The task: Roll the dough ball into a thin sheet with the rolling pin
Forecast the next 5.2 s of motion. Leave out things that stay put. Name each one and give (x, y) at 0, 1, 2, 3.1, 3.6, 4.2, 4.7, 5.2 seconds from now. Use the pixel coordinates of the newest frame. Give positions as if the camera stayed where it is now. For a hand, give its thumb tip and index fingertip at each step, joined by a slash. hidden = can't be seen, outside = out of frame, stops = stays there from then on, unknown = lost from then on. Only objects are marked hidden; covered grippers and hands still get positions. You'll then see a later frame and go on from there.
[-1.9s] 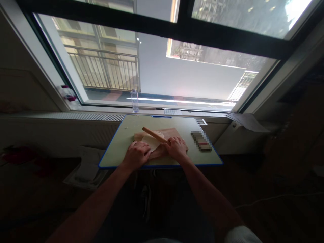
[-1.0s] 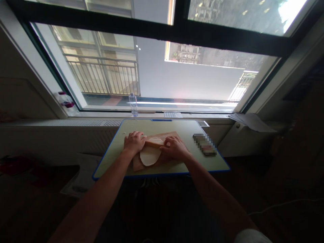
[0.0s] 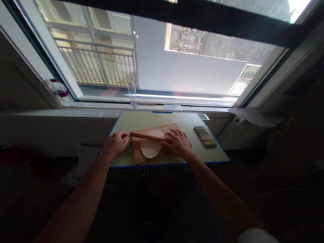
wooden rolling pin: (151, 138) (154, 146) (158, 149) (158, 143) (157, 141) (158, 137) (158, 137) (158, 142)
flattened white dough: (152, 144) (155, 154) stops
wooden cutting board: (159, 142) (161, 151) stops
left hand: (128, 137)/(129, 138) (142, 148)/(143, 148) (148, 141)/(148, 135) (150, 132)/(147, 134) (151, 128)/(146, 131) (151, 119)/(146, 122) (151, 120)/(146, 122) (150, 130)/(148, 128)
right hand: (162, 141)/(165, 134) (167, 148)/(169, 147) (170, 143)/(171, 137) (167, 135)/(168, 132) (167, 130)/(168, 129) (167, 123)/(170, 124) (166, 123)/(170, 125) (168, 132)/(171, 128)

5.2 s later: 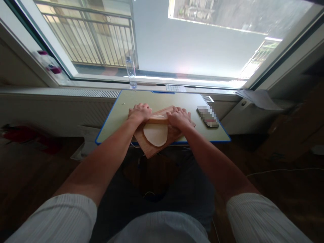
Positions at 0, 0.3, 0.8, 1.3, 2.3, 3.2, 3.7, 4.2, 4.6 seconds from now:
wooden rolling pin: (158, 122) (158, 125) (158, 136) (158, 134) (157, 130) (157, 126) (156, 124) (156, 127) (158, 128)
left hand: (151, 109)/(149, 108) (149, 116)/(147, 112) (147, 134)/(147, 124) (146, 124)/(147, 116) (149, 118)/(148, 117) (149, 114)/(147, 115) (148, 111)/(147, 113) (148, 115)/(148, 116) (150, 119)/(148, 117)
right hand: (169, 111)/(172, 108) (170, 119)/(172, 116) (168, 128)/(170, 128) (167, 127)/(168, 120) (165, 121)/(168, 115) (164, 116)/(165, 111) (164, 114)/(166, 112) (165, 117)/(169, 114) (163, 121)/(167, 115)

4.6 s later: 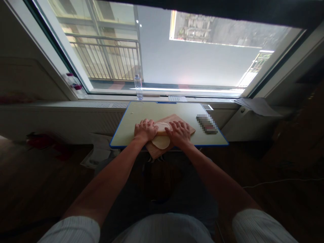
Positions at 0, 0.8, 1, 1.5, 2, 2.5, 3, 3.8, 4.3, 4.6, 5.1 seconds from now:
wooden rolling pin: (161, 134) (160, 129) (160, 128) (160, 126) (162, 123) (162, 123) (162, 126) (163, 131) (163, 137) (163, 136) (163, 132)
left hand: (155, 125)/(153, 124) (154, 119)/(151, 122) (154, 118)/(150, 121) (155, 116)/(150, 118) (157, 111)/(150, 110) (158, 111)/(152, 109) (157, 116)/(155, 114) (158, 123)/(156, 121) (156, 132)/(154, 125) (156, 132)/(154, 125) (156, 124)/(155, 122)
right hand: (166, 127)/(170, 122) (165, 122)/(168, 118) (164, 120)/(166, 119) (163, 116)/(167, 118) (164, 111)/(169, 112) (164, 110)/(170, 110) (168, 117)/(172, 116) (170, 126)/(172, 124) (172, 135)/(177, 128) (171, 134)/(177, 128) (170, 126)/(175, 123)

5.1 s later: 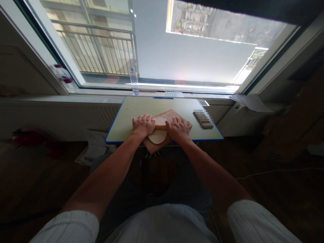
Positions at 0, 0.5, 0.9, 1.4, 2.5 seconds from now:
left hand: (153, 119)/(152, 117) (155, 115)/(154, 113) (155, 109)/(153, 109) (156, 109)/(154, 109) (147, 131)/(150, 128)
right hand: (167, 121)/(173, 118) (167, 116)/(170, 116) (166, 111)/(168, 112) (166, 110)/(169, 111) (164, 121)/(165, 120)

